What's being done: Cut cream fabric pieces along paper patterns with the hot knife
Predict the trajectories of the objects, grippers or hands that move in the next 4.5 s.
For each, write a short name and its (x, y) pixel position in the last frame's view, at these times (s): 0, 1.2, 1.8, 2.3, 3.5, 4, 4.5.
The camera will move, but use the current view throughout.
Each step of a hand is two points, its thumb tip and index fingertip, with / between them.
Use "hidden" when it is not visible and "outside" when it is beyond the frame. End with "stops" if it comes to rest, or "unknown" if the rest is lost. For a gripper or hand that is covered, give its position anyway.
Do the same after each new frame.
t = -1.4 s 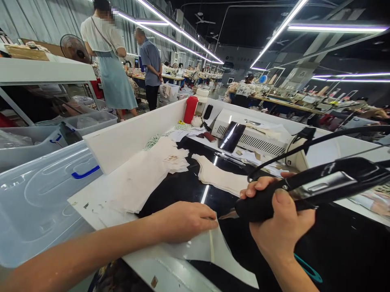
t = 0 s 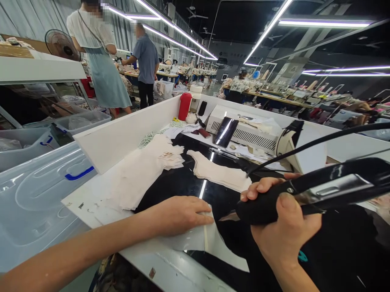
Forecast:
black hot knife: (311, 193) (308, 200) (339, 211) (310, 208) (362, 241) (340, 226) (328, 221)
left hand: (201, 217)/(212, 222) (201, 229)/(211, 234) (201, 230)/(209, 233) (202, 237)/(209, 237) (204, 240)/(207, 241) (207, 248)/(214, 247) (209, 254)/(217, 249)
right hand: (270, 186)/(285, 179) (262, 193)/(275, 187) (282, 203)/(292, 193) (266, 201)/(279, 197) (296, 231)/(304, 212) (285, 218)/(291, 204) (273, 211)/(287, 200)

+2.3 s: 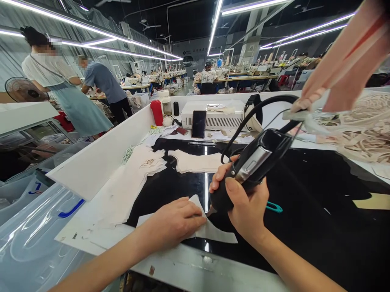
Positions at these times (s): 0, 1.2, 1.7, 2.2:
black hot knife: (251, 169) (277, 180) (268, 175) (263, 174)
left hand: (199, 227)/(205, 224) (198, 228)/(203, 228) (204, 234)/(210, 232) (208, 239)/(214, 232)
right hand: (221, 175)/(233, 168) (238, 190)/(249, 173) (231, 184)/(242, 170) (226, 181)/(239, 168)

